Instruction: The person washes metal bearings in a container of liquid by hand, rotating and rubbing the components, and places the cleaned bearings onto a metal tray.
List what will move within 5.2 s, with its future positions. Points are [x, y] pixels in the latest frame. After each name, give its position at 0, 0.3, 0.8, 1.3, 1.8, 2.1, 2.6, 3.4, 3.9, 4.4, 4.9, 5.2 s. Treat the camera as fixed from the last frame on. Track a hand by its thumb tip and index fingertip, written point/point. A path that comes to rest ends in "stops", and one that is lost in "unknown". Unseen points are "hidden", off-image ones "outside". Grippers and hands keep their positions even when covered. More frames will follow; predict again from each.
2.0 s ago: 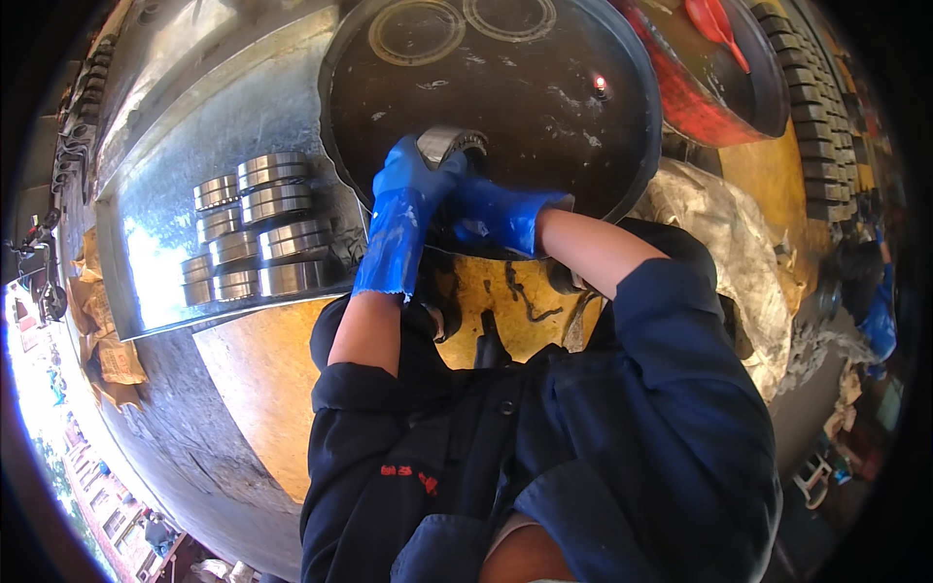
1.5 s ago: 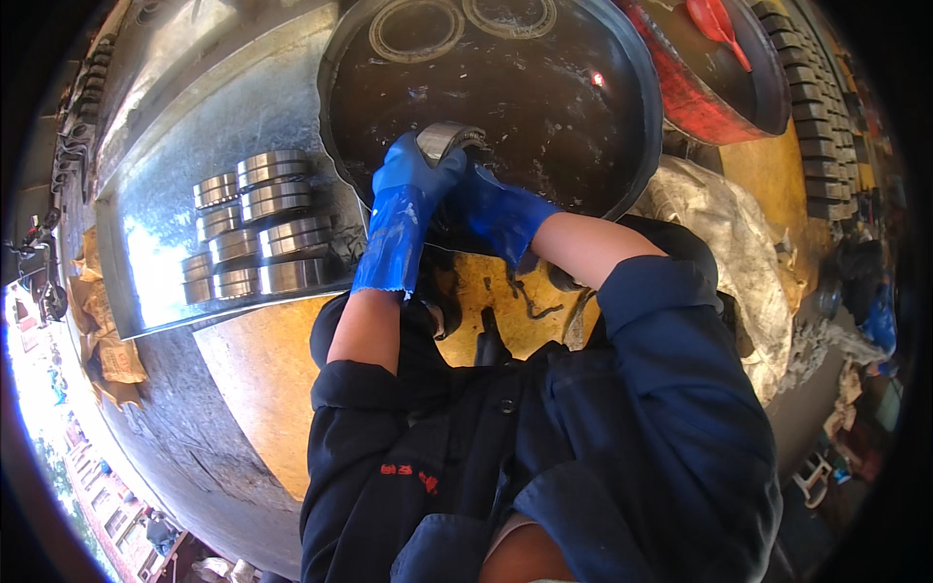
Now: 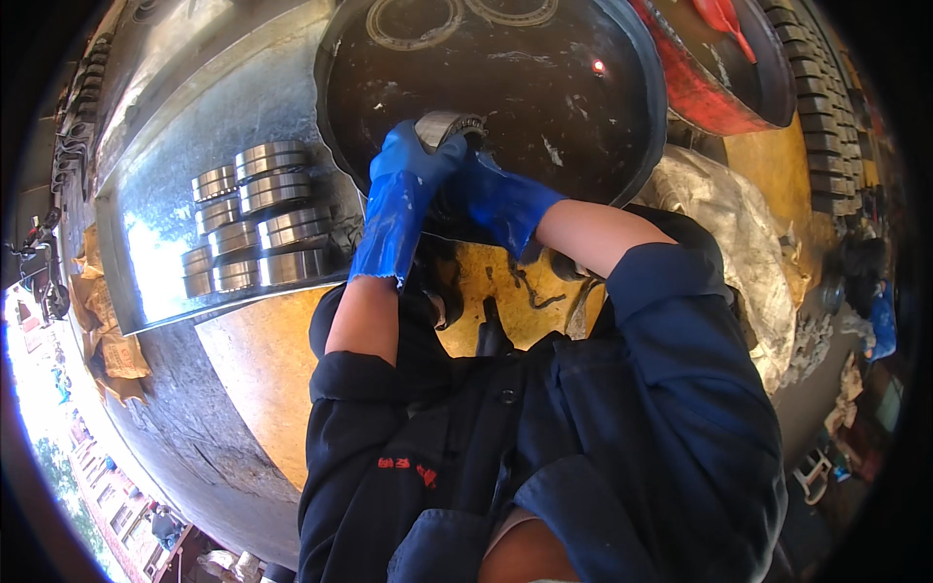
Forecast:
right hand: [432, 176]/[417, 166] [443, 195]/[428, 190] [438, 169]/[423, 164] [431, 194]/[418, 190] [434, 195]/[427, 198] [429, 170]/[420, 168] [431, 194]/[427, 194] [426, 181]/[424, 180] [434, 198]/[433, 203] [434, 185]/[431, 193] [436, 176]/[428, 160] [432, 209]/[423, 208]

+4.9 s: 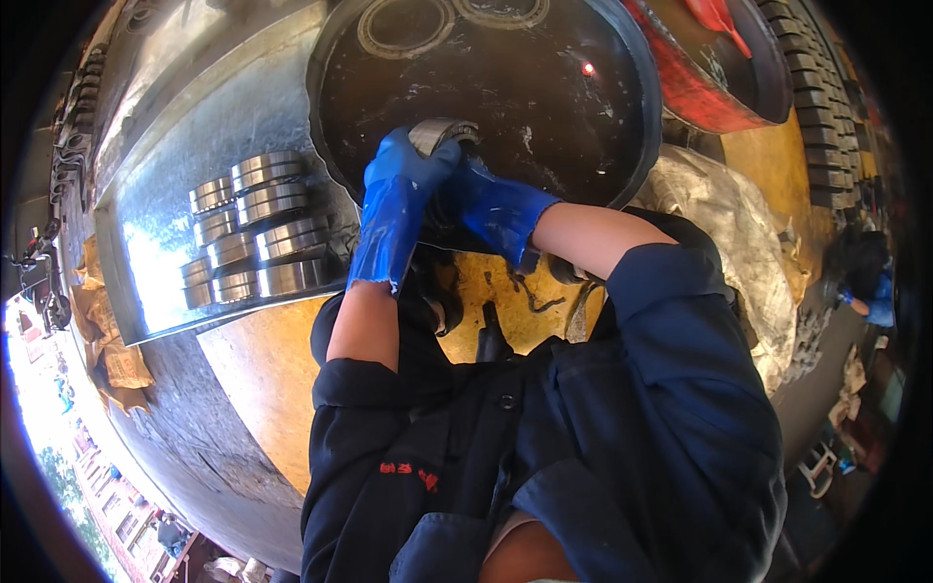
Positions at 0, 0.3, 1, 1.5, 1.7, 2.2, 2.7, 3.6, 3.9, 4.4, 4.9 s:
steel roller bearing: [442, 138] [430, 147] [443, 141] [441, 142] [441, 140] [442, 141] [446, 139] [443, 141] [443, 143] [447, 140] [436, 158]
right hand: [430, 184]/[421, 169] [426, 218]/[418, 217] [432, 200]/[421, 203] [425, 187]/[412, 184] [434, 205]/[421, 206] [430, 188]/[415, 183] [431, 183]/[417, 170] [426, 196]/[417, 197] [422, 206]/[417, 200] [444, 204]/[435, 196] [469, 194]/[444, 183]

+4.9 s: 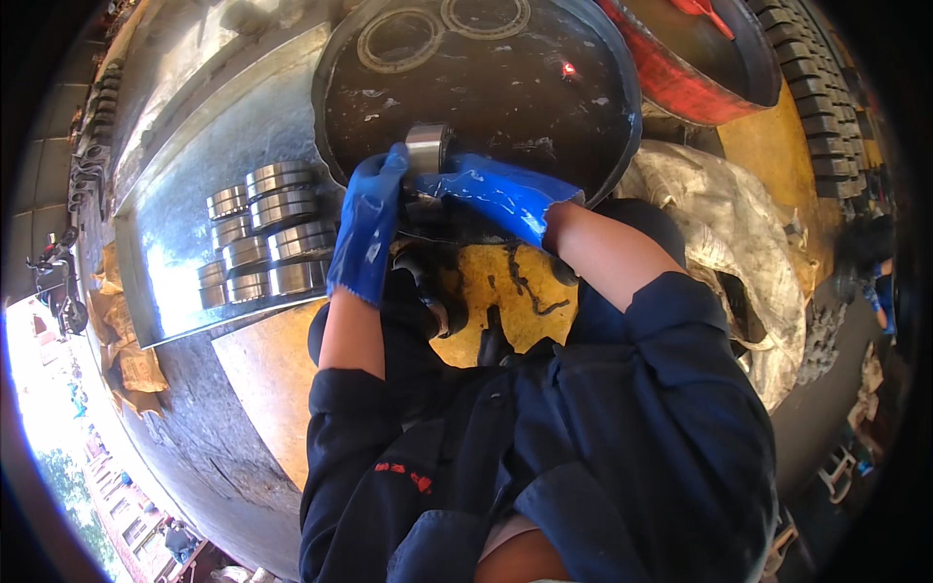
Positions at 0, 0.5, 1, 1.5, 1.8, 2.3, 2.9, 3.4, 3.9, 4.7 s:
steel roller bearing: [426, 160] [419, 168] [419, 171] [425, 167] [422, 173] [422, 166] [433, 147] [466, 133] [454, 156] [469, 166]
left hand: [404, 150]/[409, 155] [412, 152]/[419, 153] [412, 142]/[416, 133] [419, 181]/[418, 181] [404, 173]/[408, 136] [422, 183]/[418, 180] [396, 137]/[432, 141] [376, 127]/[417, 115] [400, 139]/[440, 136] [439, 141]/[476, 133]
right hand: [457, 192]/[434, 183] [431, 158]/[414, 160] [437, 139]/[419, 143] [439, 217]/[435, 197] [433, 146]/[422, 153] [441, 221]/[441, 199] [415, 177]/[420, 164] [423, 183]/[441, 175] [436, 196]/[448, 180] [456, 199]/[464, 183]

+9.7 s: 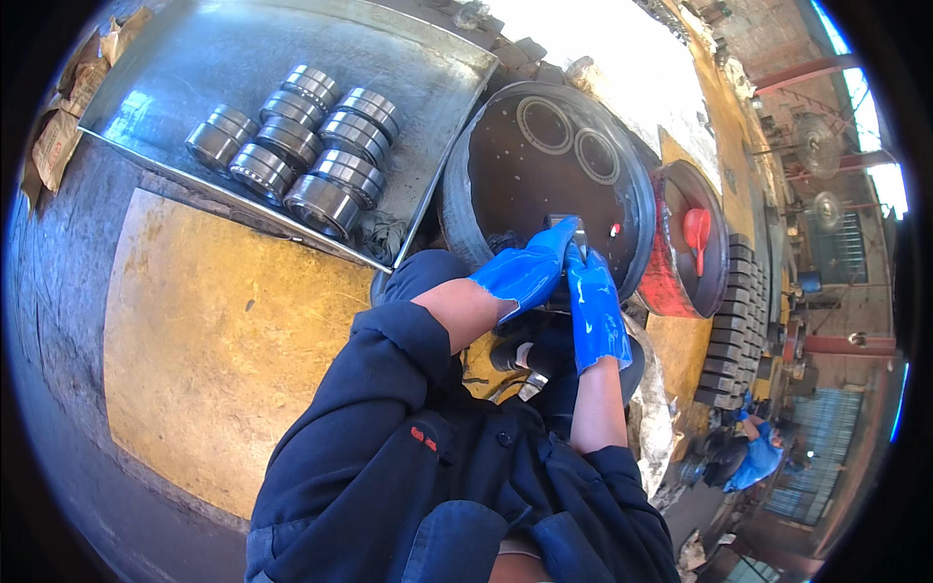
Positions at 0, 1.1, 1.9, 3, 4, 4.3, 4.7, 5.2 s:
steel roller bearing: [570, 236] [575, 240] [578, 242] [572, 242] [575, 246] [576, 249] [527, 142] [399, 139]
left hand: [568, 221]/[584, 240] [577, 222]/[590, 243] [578, 228]/[591, 243] [576, 222]/[584, 243] [580, 226]/[586, 243] [602, 233]/[603, 241] [565, 126]/[564, 119] [416, 116]/[418, 129]
right hand: [571, 243]/[571, 252] [578, 245]/[576, 254] [579, 246]/[578, 257] [569, 243]/[574, 258] [576, 250]/[579, 258] [597, 244]/[590, 253] [563, 131]/[554, 146] [406, 109]/[400, 132]

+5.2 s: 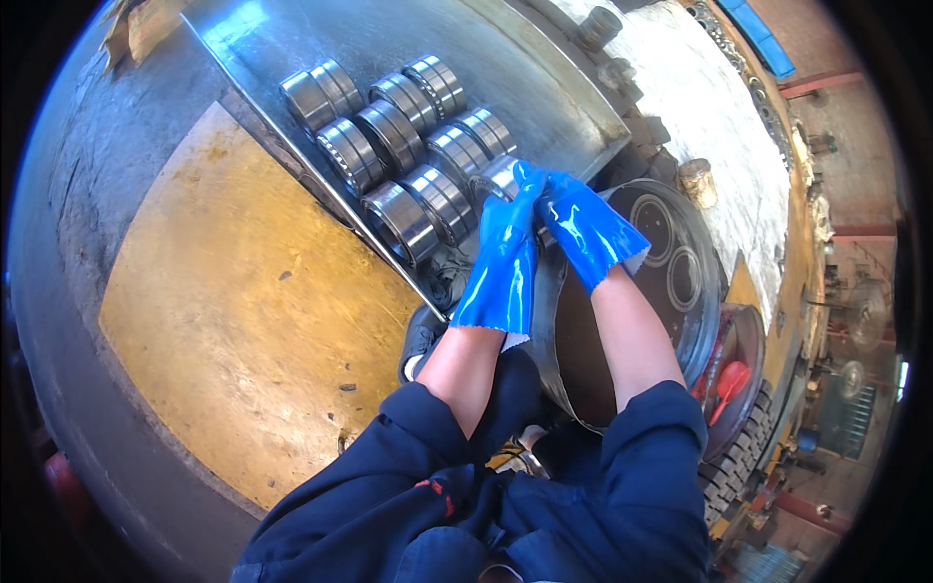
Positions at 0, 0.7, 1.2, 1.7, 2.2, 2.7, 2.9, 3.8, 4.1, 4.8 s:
steel roller bearing: [509, 194] [485, 201] [485, 196] [484, 191] stops
steel roller bearing: [652, 229] [652, 229] [652, 229] [652, 229] [652, 229] [640, 223] [636, 230] [590, 311] [588, 316] [585, 360]
left hand: [535, 175]/[529, 186] [506, 168]/[507, 190] [452, 114]/[476, 122] [666, 199]/[667, 196] [620, 224]/[619, 239] [602, 187]/[607, 206] [602, 185]/[608, 204] [608, 180]/[614, 196] stops
right hand: [529, 165]/[512, 185] [495, 182]/[498, 194] [461, 161]/[465, 171] [607, 272]/[597, 265] [619, 274]/[643, 261] [617, 241]/[616, 232] [611, 251]/[611, 242] [569, 345]/[567, 338] [570, 355]/[566, 344] [581, 366]/[584, 348]

